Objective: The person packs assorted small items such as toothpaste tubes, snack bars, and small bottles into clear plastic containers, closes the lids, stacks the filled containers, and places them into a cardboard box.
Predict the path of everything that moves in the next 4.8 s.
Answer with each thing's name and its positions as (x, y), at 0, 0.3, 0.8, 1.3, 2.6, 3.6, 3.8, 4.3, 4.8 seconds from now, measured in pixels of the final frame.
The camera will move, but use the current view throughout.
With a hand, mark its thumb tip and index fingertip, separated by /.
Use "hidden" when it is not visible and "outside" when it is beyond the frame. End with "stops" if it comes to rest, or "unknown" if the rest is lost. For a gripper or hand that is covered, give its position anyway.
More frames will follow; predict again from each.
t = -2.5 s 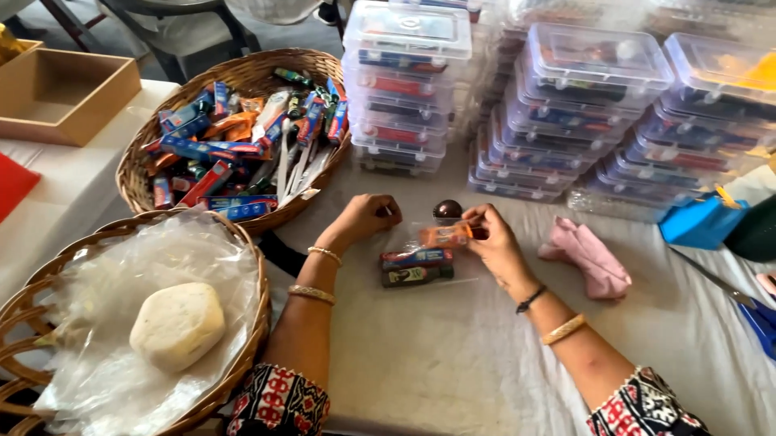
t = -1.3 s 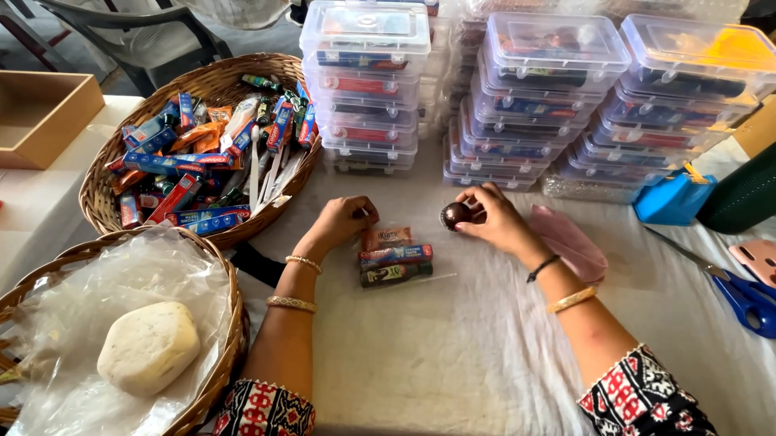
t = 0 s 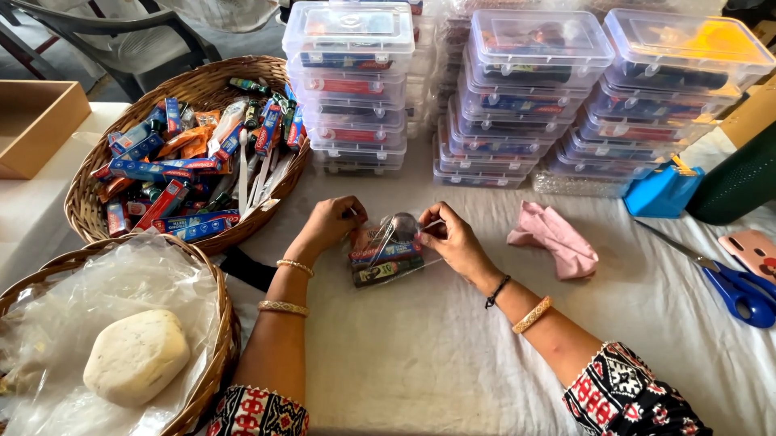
dark brown round ball: (404, 225) (404, 226) (393, 229) (383, 235) (391, 230) (391, 230) (391, 232) (395, 230) (397, 226)
left hand: (360, 221)/(361, 217) (363, 219)/(361, 215) (366, 212)/(363, 211) (369, 211)/(364, 209) (391, 240)/(377, 216) (381, 244)/(377, 217) (380, 242)/(378, 217) (379, 236)/(376, 213) (384, 234)/(393, 211)
right hand: (418, 234)/(424, 224) (422, 234)/(428, 223) (419, 232)/(413, 217) (410, 235)/(399, 222) (421, 236)/(414, 225) (422, 255)/(407, 245) (414, 253)/(415, 241) (424, 227)/(419, 225) (420, 223)/(412, 222)

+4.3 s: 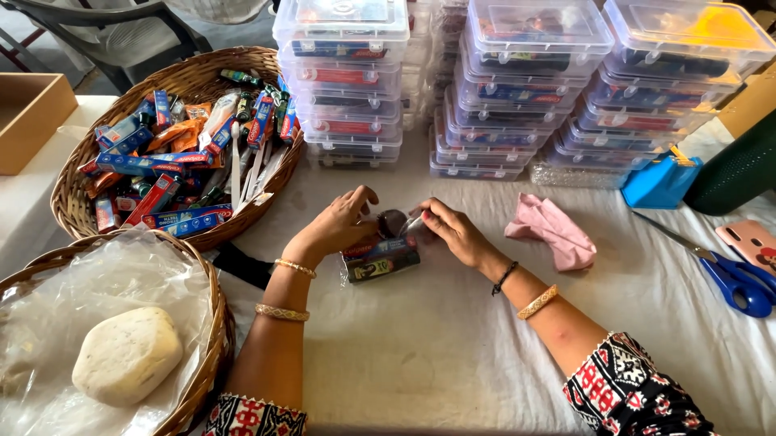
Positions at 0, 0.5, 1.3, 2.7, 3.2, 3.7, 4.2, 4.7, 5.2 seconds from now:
clear plastic pouch of toiletries: (381, 251) (381, 250) (404, 250) (360, 247) stops
pink cloth: (554, 230) (554, 230) (554, 230) (554, 230) (554, 230) (525, 220) (455, 208) (475, 226) (470, 251)
clear plastic container with hinged lid: hidden hidden outside hidden (524, 269) (451, 248) (483, 301) (457, 257) (450, 246)
left hand: (375, 229)/(373, 207) (380, 228)/(390, 205) (411, 247)/(413, 207) (478, 282)/(489, 257) (470, 237)/(486, 216) (403, 192)/(414, 191) (436, 224)/(448, 208) (399, 198)/(419, 203) (391, 199)/(411, 207)

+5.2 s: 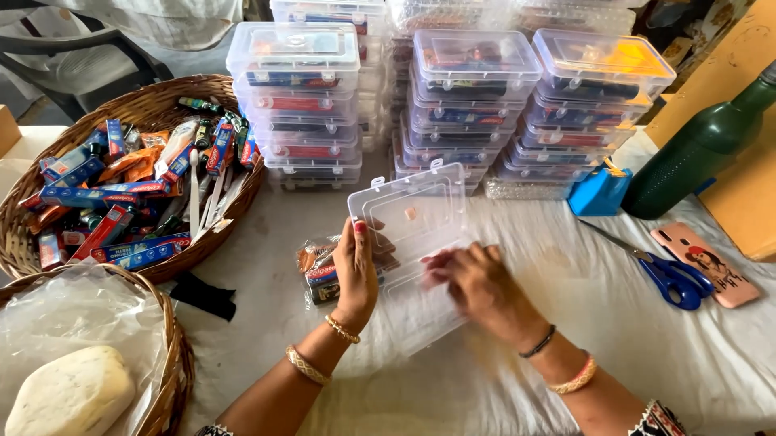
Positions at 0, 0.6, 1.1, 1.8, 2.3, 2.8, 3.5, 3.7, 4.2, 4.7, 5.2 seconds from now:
clear plastic pouch of toiletries: (325, 271) (325, 271) (325, 271) (369, 250) (478, 228) (404, 255) (386, 275) (389, 277) (380, 281) (389, 274) (393, 275)
orange sachet: (315, 257) hidden hidden (356, 235) (455, 216) (376, 233) hidden hidden hidden hidden hidden
dark brown round ball: (352, 245) (352, 245) (352, 245) (384, 226) (475, 200) (410, 218) (387, 251) (390, 251) (393, 252) (397, 252) (404, 253)
pink cloth: (439, 269) (533, 219) (550, 249) stops
clear plastic container with hinged lid: (418, 266) (379, 225) (363, 234) (354, 236) (372, 252) (387, 255) stops
left hand: (359, 223)/(379, 229) (272, 199)/(306, 199) (265, 187)/(298, 190) (267, 186)/(297, 191) (300, 191)/(323, 200) (327, 203)/(313, 189) (374, 280)/(373, 240) (376, 288)/(373, 244) (384, 294)/(365, 256) (378, 293)/(383, 248) (381, 294)/(388, 257)
right hand: (454, 277)/(440, 269) (537, 214)/(549, 209) (406, 224)/(393, 217) (394, 224)/(405, 205) (479, 209)/(479, 178) (419, 222)/(418, 195) (404, 251)/(402, 232) (409, 232)/(409, 217) (385, 263)/(382, 245) (408, 263)/(406, 237) (423, 243)/(426, 216)

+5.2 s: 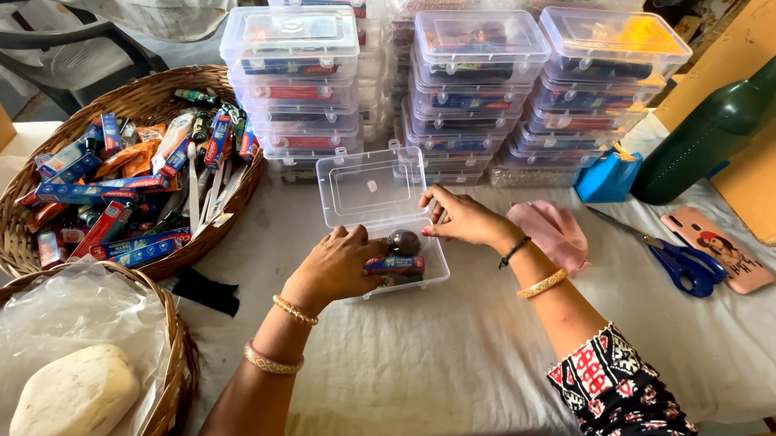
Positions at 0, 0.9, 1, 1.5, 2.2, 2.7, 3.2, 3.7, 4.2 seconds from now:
clear plastic container with hinged lid: (387, 251) (386, 252) (385, 252) (384, 254) (403, 254) stops
left hand: (382, 284)/(388, 247) (341, 202)/(313, 177) (341, 198)/(309, 172) (324, 191)/(343, 207) (383, 299)/(398, 244) (384, 304)/(398, 248) (380, 315)/(402, 243) (376, 312)/(403, 241) (376, 309)/(402, 239)
right hand: (423, 233)/(426, 206) (419, 249)/(418, 208) (419, 254)/(415, 211) (417, 253)/(423, 222) (448, 246)/(454, 254) (445, 256)/(458, 250) (435, 293)/(438, 251) (434, 288)/(437, 254) (431, 284)/(435, 254)

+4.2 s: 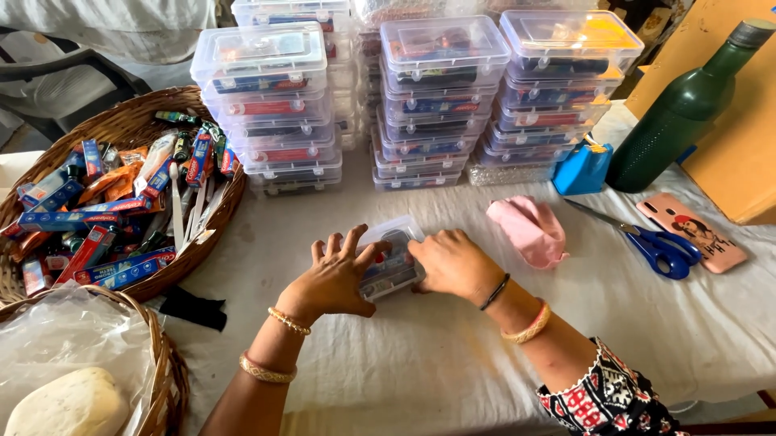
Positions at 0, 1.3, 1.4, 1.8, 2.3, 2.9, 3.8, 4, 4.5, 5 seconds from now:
clear plastic pouch of toiletries: (389, 266) (471, 128) (506, 86) (576, 14) (579, 16) (571, 29) stops
pink cloth: (529, 230) (529, 230) (529, 230) (529, 230) (529, 230) (496, 218) (496, 222) (498, 221) (505, 266) (489, 251)
clear plastic container with hinged lid: (388, 258) (471, 120) (506, 76) (575, 1) (581, 4) (573, 16) stops
left hand: (365, 314)/(385, 243) (448, 176)/(451, 122) (483, 129)/(492, 72) (565, 47)/outside (546, 59)/outside (323, 83)/(308, 81) (143, 265)/(125, 243) (124, 237)/(130, 238) (70, 187)/(69, 189) (339, 213)/(344, 203)
right hand: (418, 285)/(420, 255) (471, 268)/(476, 259) (466, 270)/(472, 258) (462, 279)/(470, 260) (462, 283)/(468, 259) (493, 250)/(489, 223) (490, 256)/(496, 242) (493, 255)/(496, 239) (483, 258)/(484, 251) (489, 242)/(488, 233)

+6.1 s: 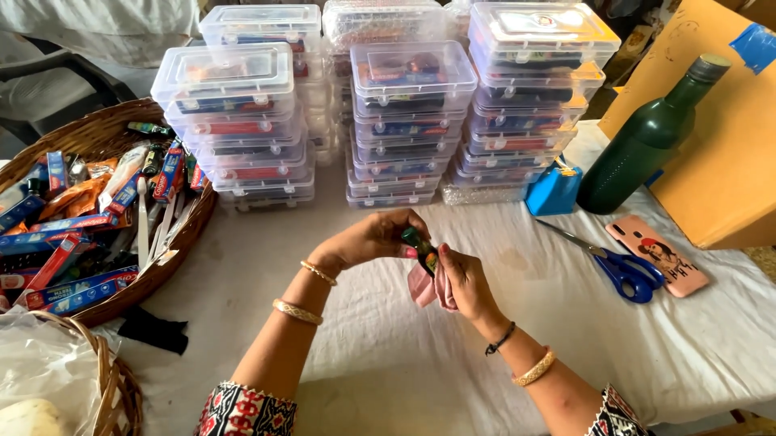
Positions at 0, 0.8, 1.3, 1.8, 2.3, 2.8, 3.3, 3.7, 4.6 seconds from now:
pink cloth: (428, 285) (486, 236) (420, 263) (440, 250) (440, 249) (441, 253) (439, 252) (439, 254) (446, 236)
small dark green bottle: (422, 249) (389, 229) (343, 247) (322, 263) stops
orange sachet: hidden hidden (75, 203) (75, 203) (75, 203) (93, 187) (109, 173) (110, 175) (295, 220)
left hand: (415, 255)/(425, 237) (381, 207)/(391, 187) (352, 223)/(365, 215) (318, 229)/(337, 223) (265, 177)/(272, 179) (88, 180)/(87, 173) (119, 196)/(112, 183) (119, 210)/(113, 201) (302, 201)/(315, 186)
right hand: (447, 246)/(448, 287) (511, 211)/(504, 234) (435, 284)/(419, 257) (456, 269)/(444, 241) (452, 264)/(442, 243) (454, 273)/(444, 247) (447, 273)/(442, 246) (444, 273)/(440, 248) (457, 232)/(445, 229)

